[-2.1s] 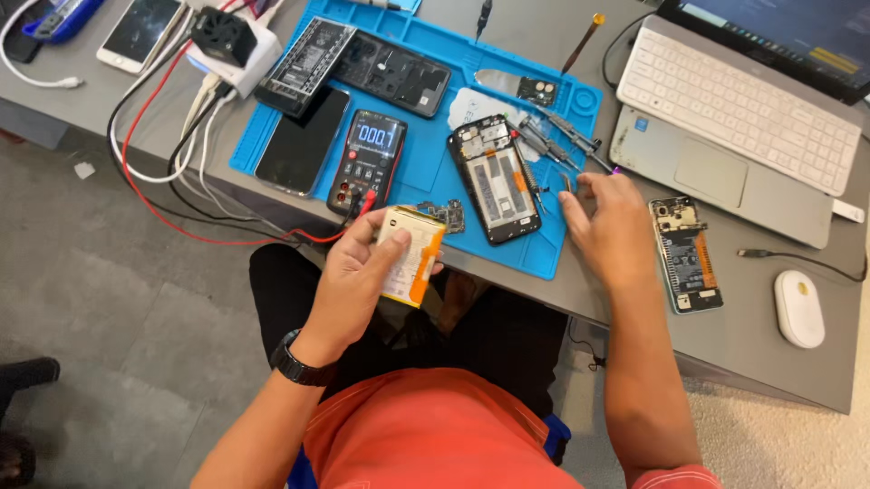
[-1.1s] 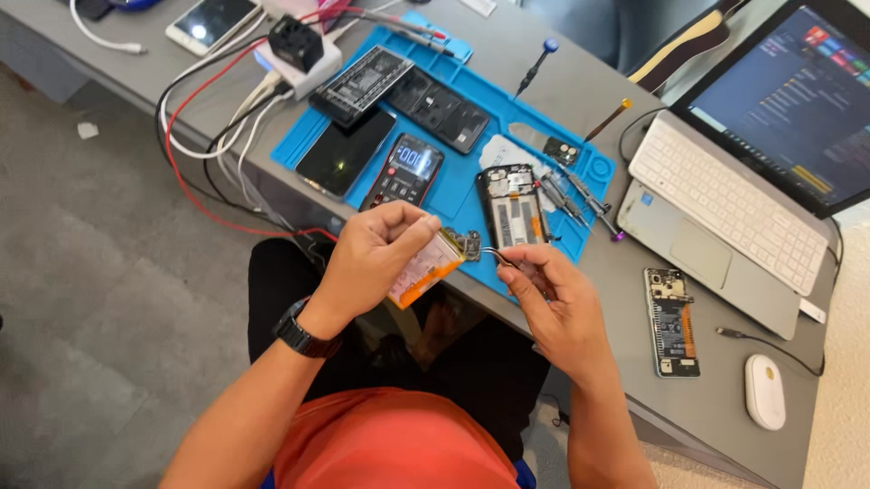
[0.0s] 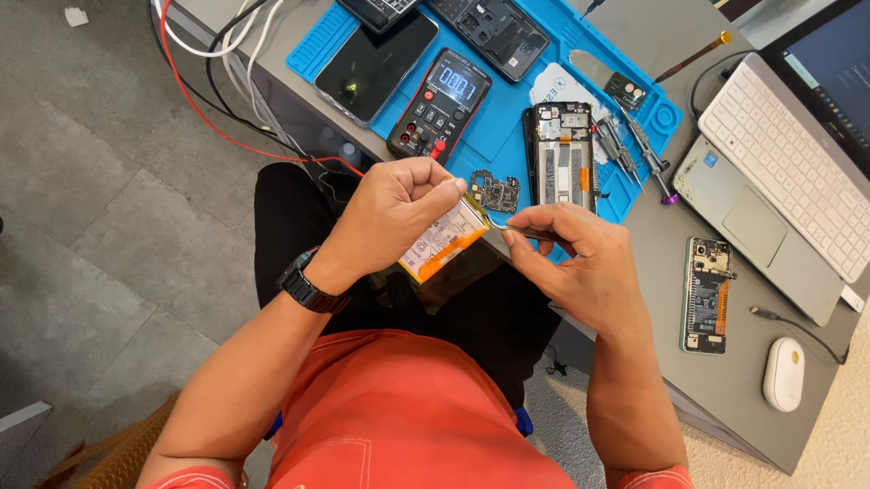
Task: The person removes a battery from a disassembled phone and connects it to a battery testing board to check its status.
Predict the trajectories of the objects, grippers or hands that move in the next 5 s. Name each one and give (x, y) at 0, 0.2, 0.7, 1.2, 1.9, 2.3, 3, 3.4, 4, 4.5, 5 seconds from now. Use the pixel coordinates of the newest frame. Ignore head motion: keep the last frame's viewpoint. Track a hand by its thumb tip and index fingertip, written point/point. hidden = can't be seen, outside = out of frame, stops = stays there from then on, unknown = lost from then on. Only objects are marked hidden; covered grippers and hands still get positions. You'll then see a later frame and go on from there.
white and orange phone battery: (440, 238) (441, 238) (435, 242) (443, 244) (444, 249) (445, 251) (447, 254) stops
curved metal tweezers: (531, 232) (532, 231) (535, 229) (502, 236) (493, 262) (499, 264) (539, 240) (497, 255) (531, 221) (512, 231) (526, 212)
left hand: (460, 191)/(464, 209) (459, 194)/(462, 210) (455, 197)/(459, 216) (468, 198)/(468, 216) (469, 203)/(470, 221) (468, 205)/(472, 221) (469, 213)/(477, 224) (470, 213)/(477, 226) (474, 218)/(481, 232) (470, 203)/(480, 224) (469, 210)/(479, 233)
right hand: (509, 238)/(513, 231) (507, 237)/(511, 230) (506, 235)/(514, 221) (491, 230)/(489, 222) (490, 232)/(491, 230) (494, 228)/(492, 231) (499, 239)/(494, 231) (491, 230)/(490, 230) (497, 230)/(497, 236) (491, 224)/(492, 219) (497, 216)/(491, 228)

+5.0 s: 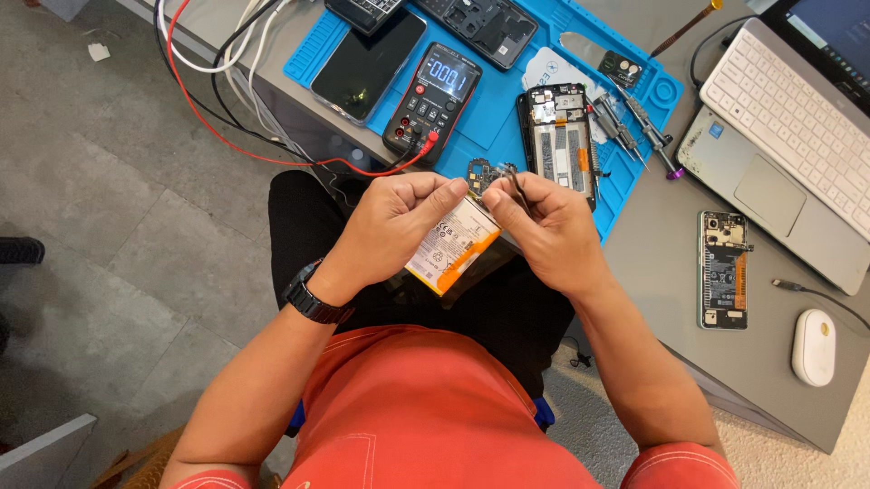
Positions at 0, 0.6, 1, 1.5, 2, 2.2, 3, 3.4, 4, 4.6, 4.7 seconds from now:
white and orange phone battery: (450, 246) (464, 252) (479, 250) (482, 251) (484, 254) (484, 253) (497, 229) (484, 243) (478, 218) (465, 206) (465, 208)
curved metal tweezers: (521, 194) (523, 216) (541, 215) (540, 198) (536, 190) (536, 187) (545, 211) (552, 188) (550, 193) (554, 199) (552, 202)
left hand: (463, 195)/(476, 218) (480, 200)/(487, 226) (492, 202)/(499, 231) (489, 206)/(495, 229) (493, 242)/(500, 228) (491, 244)/(498, 226) (492, 237)/(502, 217) (493, 244)/(493, 184) (489, 244)/(480, 196) (464, 217)/(461, 186) (464, 215)/(463, 185)
right hand: (493, 200)/(488, 213) (499, 214)/(501, 210) (511, 208)/(506, 217) (509, 204)/(504, 218) (505, 202)/(499, 207) (504, 200)/(497, 204) (504, 219)/(506, 232) (518, 196)/(513, 204) (533, 199)/(516, 195) (531, 206)/(521, 211) (528, 211)/(520, 216)

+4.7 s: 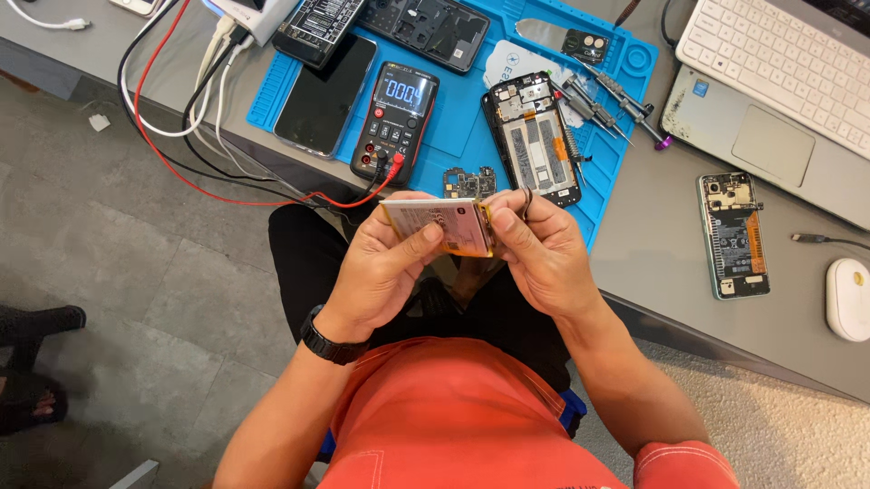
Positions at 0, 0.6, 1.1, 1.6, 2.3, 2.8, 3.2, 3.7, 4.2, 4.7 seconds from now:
white and orange phone battery: (439, 225) (433, 237) (431, 241) (421, 231) (428, 239) (427, 240) (427, 240) (427, 240) (425, 239) (423, 233)
curved metal tweezers: (526, 204) (492, 249) (489, 262) (515, 257) (519, 250) (517, 249) (516, 249) (514, 248) (514, 245) (507, 253)
left hand: (439, 233)/(434, 202) (438, 232)/(465, 192) (439, 239)/(466, 196) (440, 244)/(421, 146) (453, 257)/(433, 170) (449, 254)/(429, 161) (443, 252)/(428, 158) (447, 253)/(430, 159) (442, 251)/(423, 158) (433, 232)/(434, 162)
right hand: (503, 218)/(497, 223) (457, 259)/(458, 270) (454, 267)/(454, 279) (489, 273)/(483, 269) (486, 269)/(492, 257) (486, 269)/(490, 258) (486, 268)/(495, 262) (482, 268)/(492, 259) (484, 265)/(493, 258) (472, 272)/(479, 265)

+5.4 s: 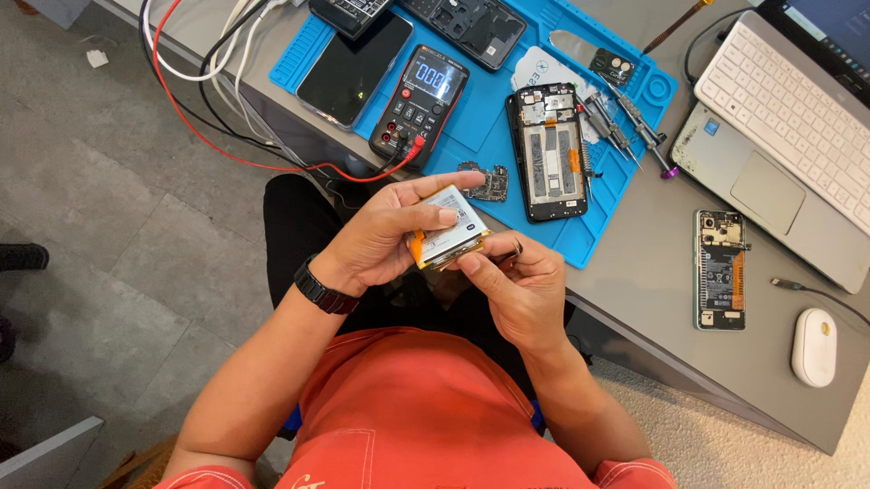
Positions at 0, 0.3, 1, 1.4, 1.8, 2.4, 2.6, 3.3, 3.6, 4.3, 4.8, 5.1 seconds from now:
white and orange phone battery: (444, 228) (448, 221) (469, 199) (467, 210) (456, 195) (456, 190) (460, 192) (467, 195) (462, 186) (461, 186) (395, 198) (410, 247)
curved metal tweezers: (507, 254) (514, 255) (521, 254) (521, 258) (513, 257) (510, 249) (515, 247) (515, 247) (514, 250) (516, 250) (594, 192) (623, 217)
left hand: (454, 223)/(476, 181) (442, 212)/(458, 156) (470, 213)/(486, 192) (465, 224)/(483, 197) (455, 208)/(470, 184) (456, 193)/(468, 181) (458, 188)/(472, 182) (457, 187)/(475, 187) (460, 194)/(473, 176) (462, 231)/(471, 179) (402, 235)/(399, 200) (404, 267)/(415, 252)
right hand: (459, 261)/(469, 257) (462, 265)/(476, 259) (480, 252)/(484, 247) (472, 255)/(476, 249) (465, 257)/(473, 252) (470, 245)/(491, 253) (474, 243)/(491, 252) (474, 242)/(487, 249) (478, 244)/(491, 251) (474, 246)/(487, 256) (594, 244)/(595, 195) (624, 236)/(631, 211)

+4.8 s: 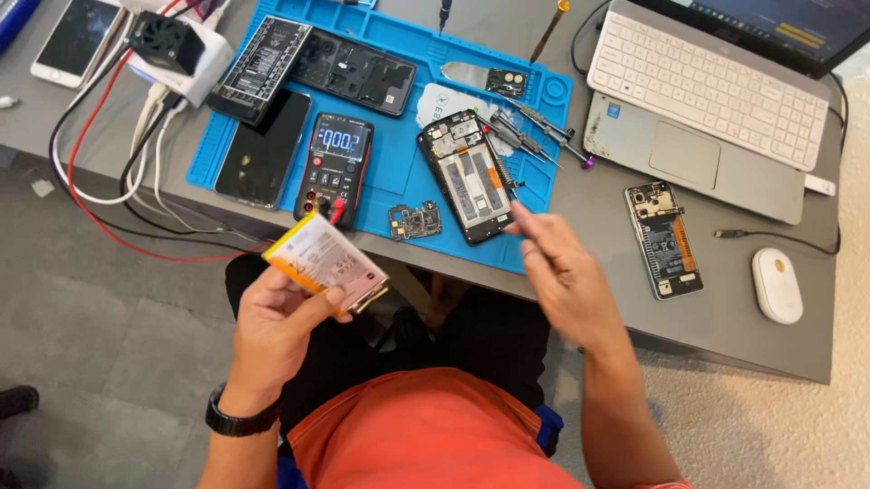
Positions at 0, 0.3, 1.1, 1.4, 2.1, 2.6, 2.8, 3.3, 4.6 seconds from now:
white and orange phone battery: (326, 265) (360, 303) (375, 305) (366, 298) (304, 319) (308, 324) (321, 323) (333, 319) (436, 262)
curved metal tweezers: (517, 204) (558, 215) (562, 213) (565, 211) (582, 220) stops
left hand: (342, 298)/(331, 265) (358, 325)/(368, 306) (369, 327)/(387, 332) (356, 322)/(377, 307) (296, 347)/(313, 335) (301, 354)/(312, 338) (315, 351)/(327, 334) (326, 349)/(338, 327) (435, 281)/(444, 260)
right hand: (526, 256)/(512, 211) (561, 235)/(559, 211) (556, 224)/(556, 202) (557, 215)/(556, 193) (406, 221)/(391, 201) (428, 245)/(423, 208) (426, 243)/(425, 213) (432, 233)/(420, 195) (536, 249)/(531, 227)

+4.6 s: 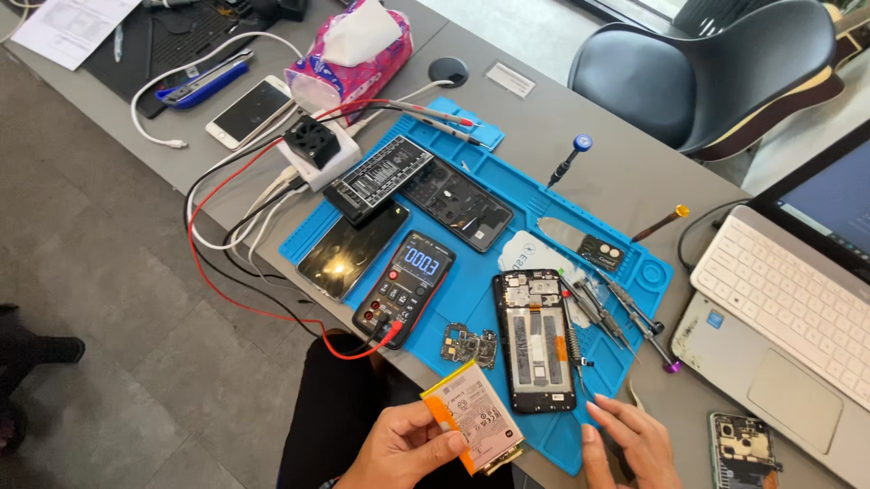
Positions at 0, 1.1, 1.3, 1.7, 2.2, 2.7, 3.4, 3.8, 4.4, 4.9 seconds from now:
white and orange phone battery: (472, 417) (372, 408) (356, 399) (363, 383) (360, 377) (357, 380) (358, 384) (369, 395) (453, 459) (469, 425)
left hand: (464, 442)/(481, 415) (354, 439)/(375, 410) (339, 430)/(358, 400) (345, 411)/(365, 386) (343, 404)/(363, 383) (342, 409)/(361, 385) (342, 414)/(363, 388) (352, 426)/(373, 402) (435, 482)/(462, 453) (435, 441)/(449, 401)
right hand: (586, 436)/(588, 407) (463, 356)/(449, 323) (427, 308)/(396, 278) (433, 324)/(397, 276) (421, 336)/(398, 276) (425, 331)/(398, 276) (425, 325)/(398, 275) (427, 321)/(404, 277) (500, 487)/(505, 431) (498, 445)/(493, 443)

